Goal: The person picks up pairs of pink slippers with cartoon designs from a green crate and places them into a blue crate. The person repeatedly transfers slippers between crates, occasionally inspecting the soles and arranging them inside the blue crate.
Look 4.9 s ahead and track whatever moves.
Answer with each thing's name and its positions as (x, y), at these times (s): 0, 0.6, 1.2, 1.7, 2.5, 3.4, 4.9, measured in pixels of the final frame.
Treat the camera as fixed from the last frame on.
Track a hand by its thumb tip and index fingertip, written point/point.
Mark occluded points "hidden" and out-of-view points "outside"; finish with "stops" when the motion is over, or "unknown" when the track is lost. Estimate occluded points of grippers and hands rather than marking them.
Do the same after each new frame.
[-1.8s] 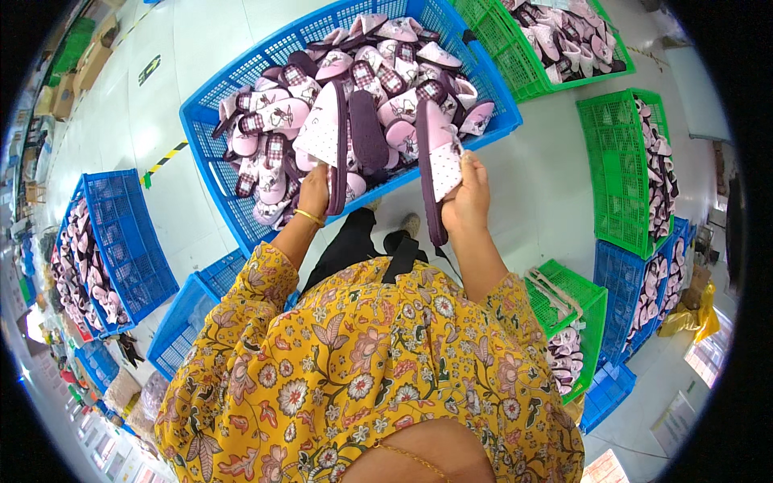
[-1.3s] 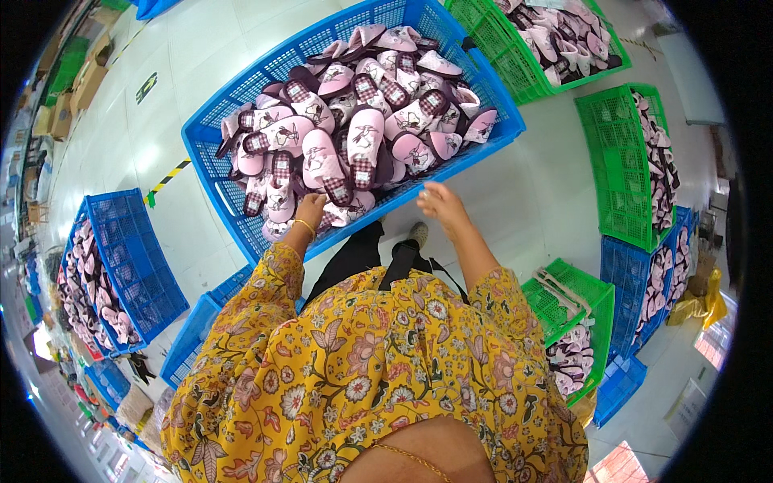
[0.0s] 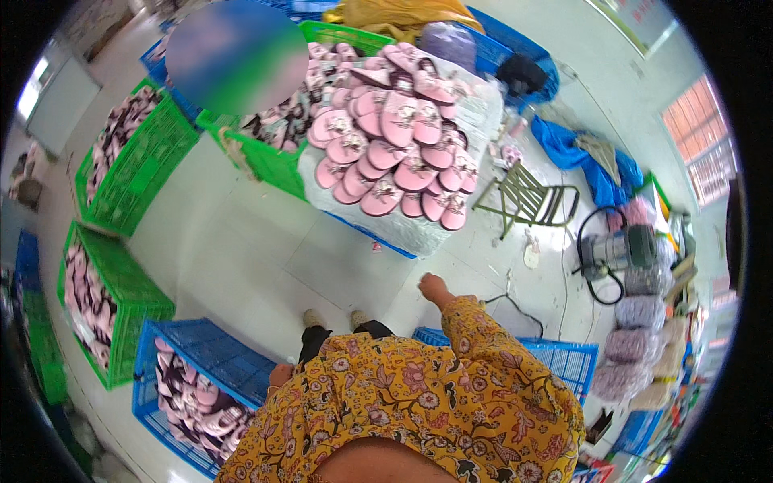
left hand: (290, 374)/(285, 376) (289, 296)/(285, 302) (391, 298)/(389, 296) (388, 306)/(385, 306) (436, 253)/(434, 252) (487, 213)/(487, 217) (445, 210)/(443, 213)
right hand: (412, 291)/(417, 290) (439, 372)/(443, 375) (510, 317)/(512, 316) (515, 243)/(513, 243) (493, 153)/(492, 157) (484, 150)/(477, 148) (474, 145)/(476, 146)

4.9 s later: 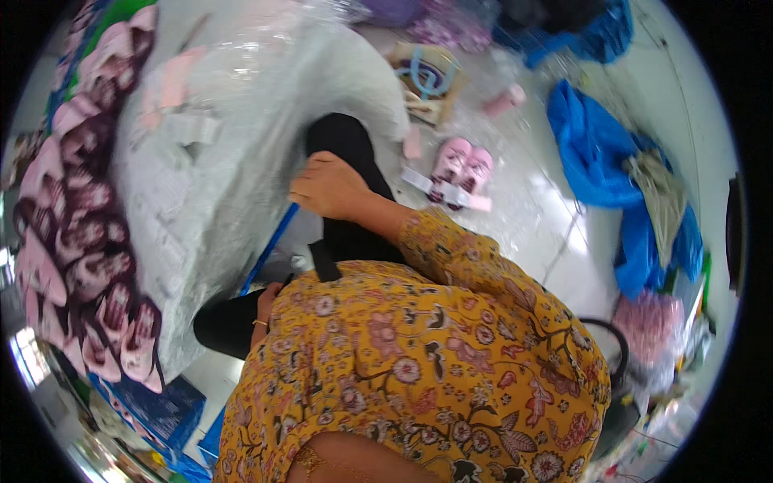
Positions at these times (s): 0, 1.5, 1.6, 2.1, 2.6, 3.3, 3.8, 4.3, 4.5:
pink cartoon slipper with plaid insole: (24, 262) (24, 262) (25, 265) (27, 270) (26, 299) (99, 262) (98, 255) stops
pink cartoon slipper with plaid insole: (44, 240) (44, 240) (47, 237) (47, 241) (49, 281) (119, 295) (108, 294) stops
left hand: (281, 286)/(282, 286) (261, 297)/(260, 296) (263, 297)/(264, 296) (265, 294)/(266, 292) (203, 304)/(188, 296) (116, 276)/(113, 267) (134, 275)/(125, 269) (135, 285)/(125, 281) (134, 285)/(122, 281)
right hand: (300, 199)/(314, 196) (20, 254)/(10, 233) (20, 252)/(12, 226) (25, 243)/(24, 234) (21, 244)/(17, 232) (146, 245)/(149, 238) (182, 62)/(177, 40) (188, 61)/(184, 41) (179, 85)/(168, 71)

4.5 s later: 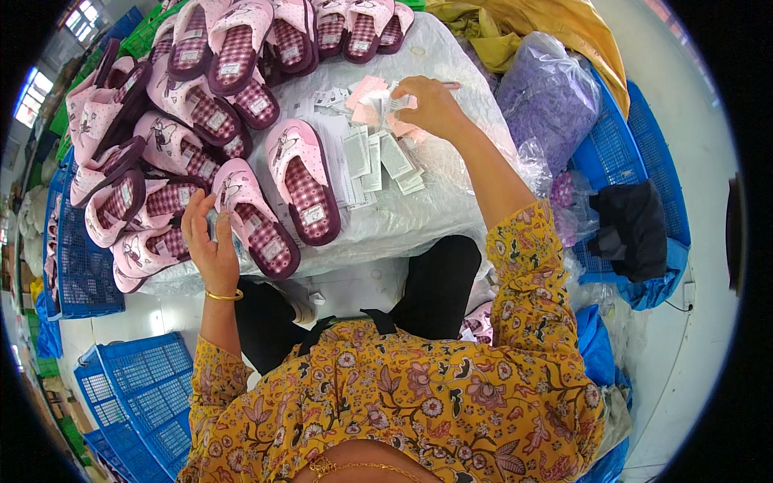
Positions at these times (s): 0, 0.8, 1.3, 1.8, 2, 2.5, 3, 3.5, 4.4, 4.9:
white and pink paper tags: (394, 106) (395, 101) (401, 91) (410, 66) (389, 79) (410, 78) (437, 83) (452, 98) (400, 172) (401, 176)
small white printed label: hidden hidden hidden hidden hidden hidden (402, 137) (369, 123) (382, 227) (370, 196)
left hand: (223, 215)/(214, 199) (245, 219)/(237, 201) (246, 221)/(237, 203) (282, 178)/(274, 155) (329, 161)/(323, 137) (365, 142)/(369, 134) (400, 138)/(389, 133) (363, 114)/(364, 119) (363, 209)/(377, 213) (357, 191)/(373, 199)
right hand: (399, 116)/(399, 96) (397, 133)/(381, 122) (408, 95)/(403, 87) (435, 55)/(440, 49) (425, 66)/(429, 57) (441, 72)/(446, 65) (467, 79)/(472, 74) (484, 101)/(488, 96) (432, 170)/(437, 164) (421, 192)/(433, 176)

